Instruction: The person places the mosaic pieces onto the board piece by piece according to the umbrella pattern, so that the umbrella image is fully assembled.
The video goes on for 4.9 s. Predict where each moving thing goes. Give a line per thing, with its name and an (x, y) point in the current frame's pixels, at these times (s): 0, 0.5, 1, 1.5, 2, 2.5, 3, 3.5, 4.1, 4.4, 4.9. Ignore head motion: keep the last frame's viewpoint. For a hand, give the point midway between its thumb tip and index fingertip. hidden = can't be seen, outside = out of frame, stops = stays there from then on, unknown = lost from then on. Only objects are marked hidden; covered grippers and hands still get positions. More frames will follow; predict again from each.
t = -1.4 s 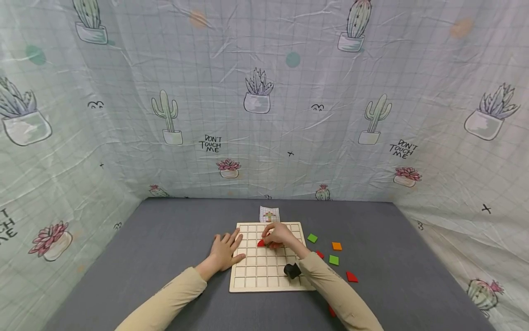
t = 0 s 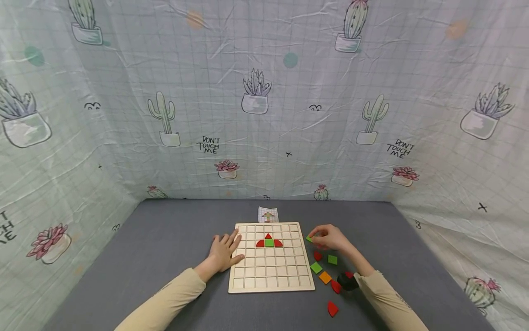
orange square tile: (336, 246) (336, 246) (336, 246) (336, 246) (334, 243) (334, 243) (333, 243) (326, 240) (310, 243) (304, 247) (292, 249)
right hand: (309, 239) (333, 246) (339, 249) (337, 249) (335, 247) (336, 247) (335, 245) (328, 242) (313, 245) (306, 249) (293, 251)

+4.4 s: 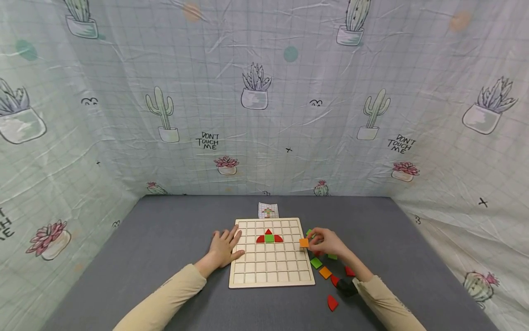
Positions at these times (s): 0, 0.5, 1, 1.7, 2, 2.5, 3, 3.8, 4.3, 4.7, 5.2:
orange square tile: (304, 243) (292, 245) (280, 247) (273, 246) stops
right hand: (306, 245) (293, 247) (281, 249) (274, 248) (273, 249) (272, 250) (272, 249) (274, 245) (294, 239) (309, 236) (316, 236)

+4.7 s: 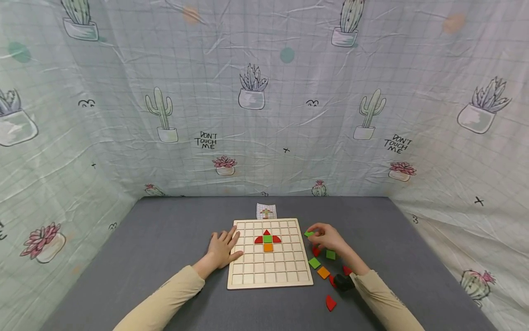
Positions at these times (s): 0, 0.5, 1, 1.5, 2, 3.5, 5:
green square tile: (309, 234) (309, 234) (309, 233) (312, 234) (313, 233) (302, 242) (280, 246)
right hand: (307, 236) (314, 236) (310, 236) (313, 236) (315, 237) (303, 245) (280, 248)

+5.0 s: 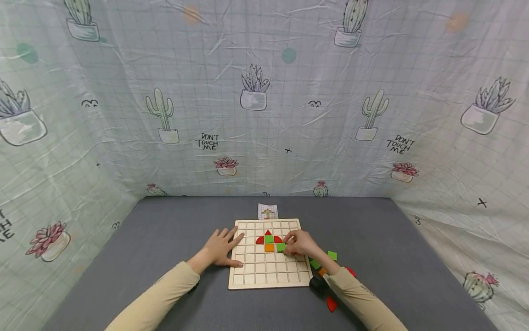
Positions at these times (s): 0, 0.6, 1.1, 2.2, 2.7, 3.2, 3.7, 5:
right hand: (282, 249) (280, 250) (281, 249) (289, 246) (306, 244) (328, 253) (331, 258) (333, 252)

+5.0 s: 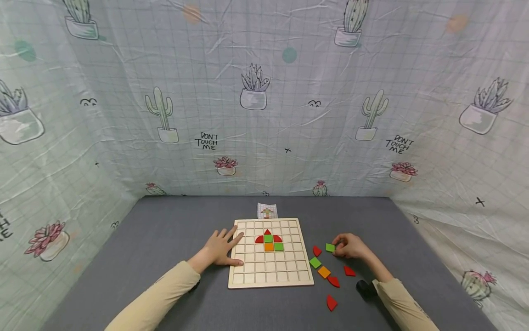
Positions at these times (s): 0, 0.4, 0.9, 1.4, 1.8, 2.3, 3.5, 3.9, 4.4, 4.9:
green square tile: (331, 247) (329, 246) (321, 244) (306, 245) (296, 248) (285, 248) (263, 246) stops
right hand: (332, 251) (330, 249) (322, 247) (307, 248) (297, 251) (287, 251) (264, 249) stops

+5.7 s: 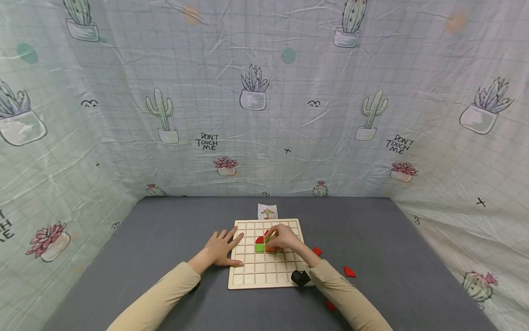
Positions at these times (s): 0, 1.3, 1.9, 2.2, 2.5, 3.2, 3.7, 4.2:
red quarter-circle tile: (317, 251) (317, 251) (317, 251) (317, 252) (318, 250) (318, 250) (313, 247) (303, 247)
right hand: (264, 245) (318, 243) (318, 251) (316, 252) (318, 251) (319, 252) (315, 249) (306, 251)

